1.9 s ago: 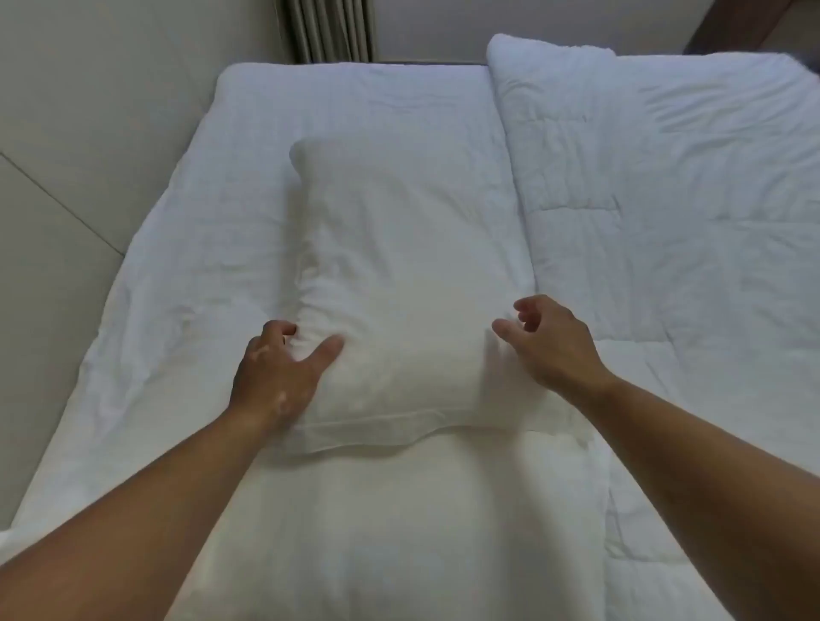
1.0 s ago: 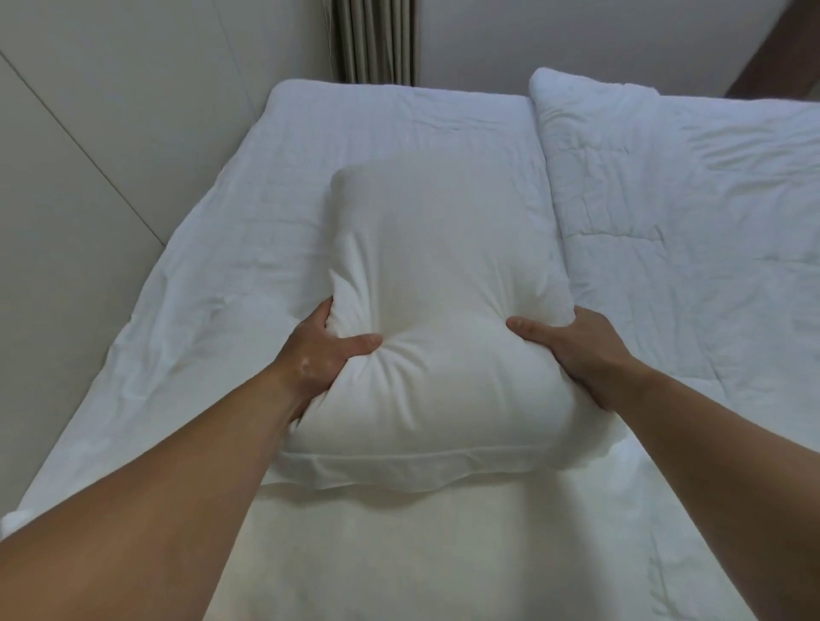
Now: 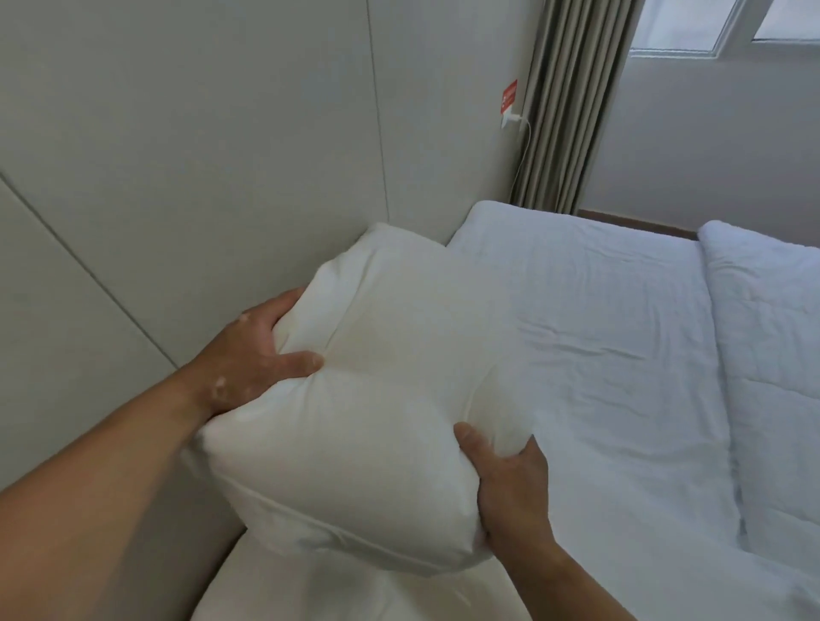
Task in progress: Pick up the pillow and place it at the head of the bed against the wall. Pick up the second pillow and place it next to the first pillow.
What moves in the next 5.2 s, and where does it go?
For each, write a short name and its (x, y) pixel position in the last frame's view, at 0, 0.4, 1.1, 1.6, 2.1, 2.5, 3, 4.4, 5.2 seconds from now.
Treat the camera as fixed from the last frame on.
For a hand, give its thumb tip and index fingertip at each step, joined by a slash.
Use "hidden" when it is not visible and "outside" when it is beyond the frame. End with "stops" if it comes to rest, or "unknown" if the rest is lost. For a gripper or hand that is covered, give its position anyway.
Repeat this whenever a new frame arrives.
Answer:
white pillow with flanged edge: (378, 391) (315, 435) (298, 468) (308, 481) (298, 480) (251, 436) (281, 467) (272, 459) (272, 459)
plain white pillow: (609, 544) (609, 544) (609, 544) (609, 544) (609, 544) (609, 544) (609, 544) (530, 501) (650, 553)
left hand: (327, 366)/(337, 298) (261, 420)/(272, 359) (244, 465)/(219, 409) (247, 497)/(219, 442) (222, 496)/(200, 454) (174, 458)/(152, 400) (207, 508)/(177, 452) (462, 511)/(401, 515) unknown
right hand: (454, 429)/(475, 415) (348, 504)/(358, 493) (341, 379)/(339, 342) (344, 394)/(308, 342) (322, 359)/(332, 351) (318, 329)/(330, 319) (356, 396)/(360, 380) (501, 433)/(539, 414) (615, 474)/(649, 478)

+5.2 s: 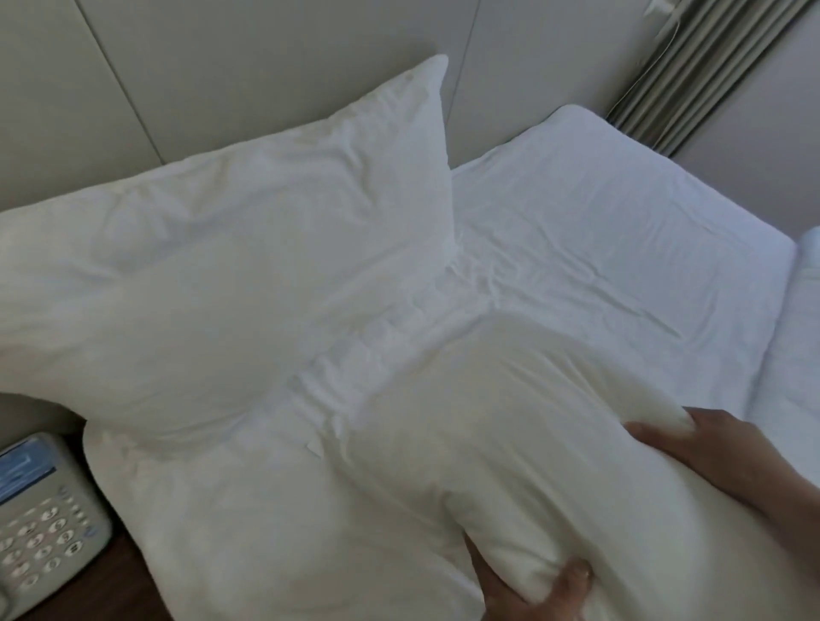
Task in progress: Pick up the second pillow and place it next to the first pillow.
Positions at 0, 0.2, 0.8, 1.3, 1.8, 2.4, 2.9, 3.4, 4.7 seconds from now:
white pillow with flanged edge: (224, 269) (224, 269) (224, 269) (241, 275) (240, 256) (232, 282) (217, 278) (219, 264) (377, 284)
plain white pillow: (602, 512) (581, 536) (512, 432) (512, 432) (512, 432) (512, 432) (512, 432) (512, 432) (561, 571)
right hand: (630, 420)/(657, 441) (625, 478)/(655, 502) (442, 292)/(447, 241) (357, 206)/(322, 117) (366, 156)/(371, 134) (353, 156)/(349, 138) (357, 137)/(351, 123) (362, 170)/(347, 142) (663, 538)/(702, 509)

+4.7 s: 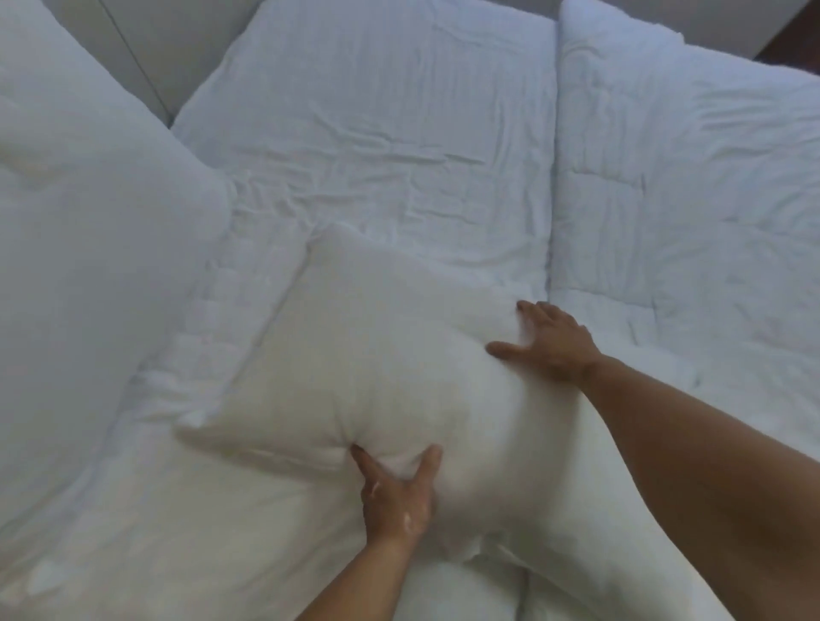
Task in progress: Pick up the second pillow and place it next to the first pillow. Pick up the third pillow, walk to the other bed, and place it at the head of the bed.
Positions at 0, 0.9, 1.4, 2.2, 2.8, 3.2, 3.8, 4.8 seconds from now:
plain white pillow: (455, 410) (470, 443) (480, 481) outside outside outside outside outside
left hand: (436, 448)/(352, 450) (440, 463)/(354, 445) outside/(340, 447) outside unknown
right hand: (485, 347)/(520, 303) (473, 377)/(490, 360) outside/(704, 557) unknown

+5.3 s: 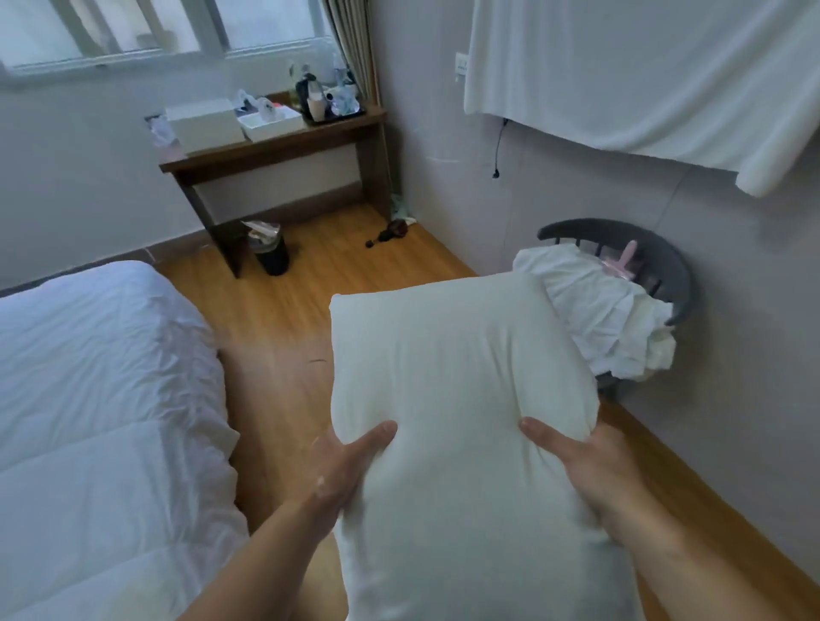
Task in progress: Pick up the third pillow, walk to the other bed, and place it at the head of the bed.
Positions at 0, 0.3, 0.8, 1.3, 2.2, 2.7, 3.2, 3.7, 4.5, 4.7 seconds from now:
plain white pillow: (468, 455) (410, 348) (293, 249) (225, 190) (113, 141) (84, 121) (21, 126) outside outside outside
left hand: (398, 426)/(381, 412) (351, 339)/(342, 346) (249, 246)/(243, 253) (183, 183)/(177, 200) (73, 136)/(76, 158) (53, 122)/(55, 145) outside outside outside outside
right hand: (520, 424)/(541, 419) (445, 319)/(466, 310) (314, 218)/(333, 222) (238, 166)/(252, 169) (124, 121)/(137, 124) (91, 106)/(96, 101) (25, 110)/(31, 113) outside outside outside

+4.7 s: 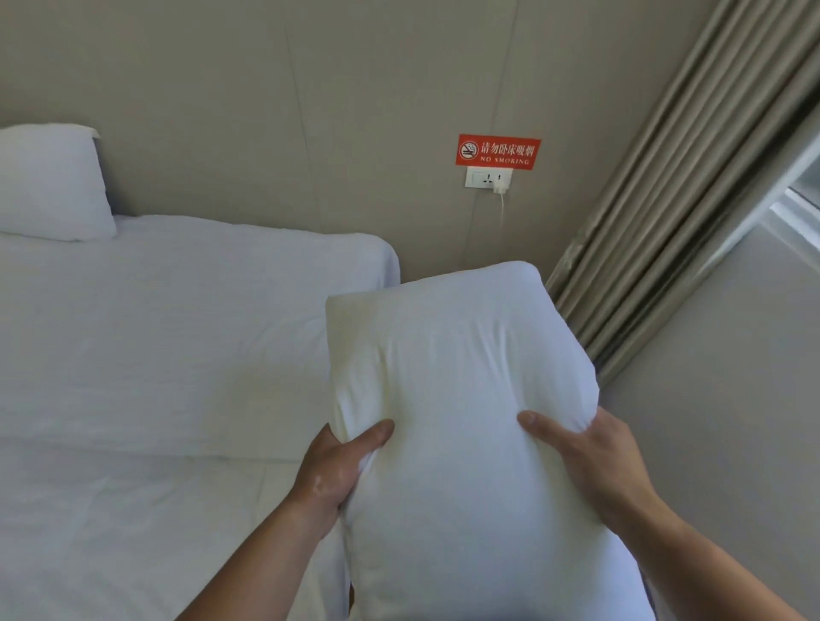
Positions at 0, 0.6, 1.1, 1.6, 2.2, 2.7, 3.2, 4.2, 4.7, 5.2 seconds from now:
plain white pillow: (468, 446) (403, 263) (362, 198) (315, 193) (303, 221) (307, 224) (302, 201) (280, 181) (283, 178) (281, 192)
left hand: (398, 428)/(384, 421) (351, 266)/(343, 266) (314, 198)/(305, 213) (261, 183)/(220, 178) (254, 219)/(266, 198) (244, 218)/(245, 205) (230, 186)/(225, 180) (214, 157)/(224, 149) (223, 151)/(223, 150) (231, 173)/(232, 159)
right hand: (524, 416)/(538, 413) (433, 233)/(444, 230) (371, 162)/(377, 155) (289, 169)/(291, 160) (295, 217)/(294, 204) (347, 223)/(344, 205) (337, 188)/(341, 182) (313, 165)/(316, 154) (312, 164)/(323, 159) (309, 172)/(320, 165)

